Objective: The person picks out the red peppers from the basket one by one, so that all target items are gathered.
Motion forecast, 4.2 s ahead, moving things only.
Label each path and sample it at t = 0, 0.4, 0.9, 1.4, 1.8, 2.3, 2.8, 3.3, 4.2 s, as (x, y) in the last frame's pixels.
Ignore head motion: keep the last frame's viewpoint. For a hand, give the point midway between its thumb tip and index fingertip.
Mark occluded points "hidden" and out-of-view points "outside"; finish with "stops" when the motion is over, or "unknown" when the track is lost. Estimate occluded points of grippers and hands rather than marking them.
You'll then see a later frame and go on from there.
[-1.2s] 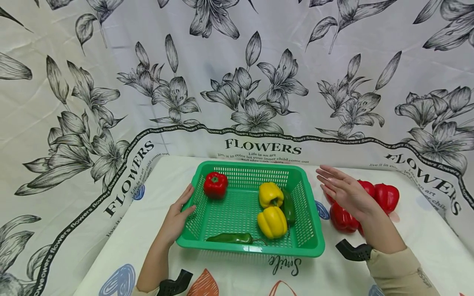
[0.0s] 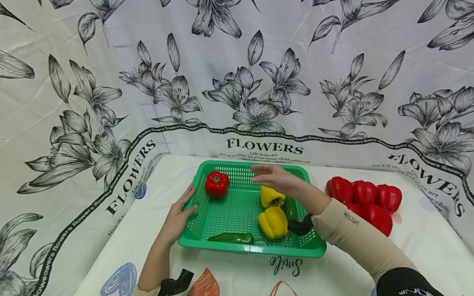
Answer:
red bell pepper: (217, 185) (217, 185) (217, 185) (216, 185) (214, 185) (214, 184) (216, 183) (219, 182) (243, 191)
right hand: (247, 174) (229, 179) (216, 182) (212, 184) (211, 186) (209, 187) (210, 186) (213, 185) (236, 189)

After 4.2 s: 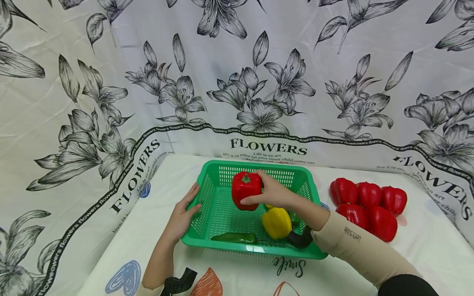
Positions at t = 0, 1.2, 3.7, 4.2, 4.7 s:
red bell pepper: (247, 191) (292, 214) (417, 223) hidden hidden
right hand: (240, 189) (289, 208) (427, 213) unknown

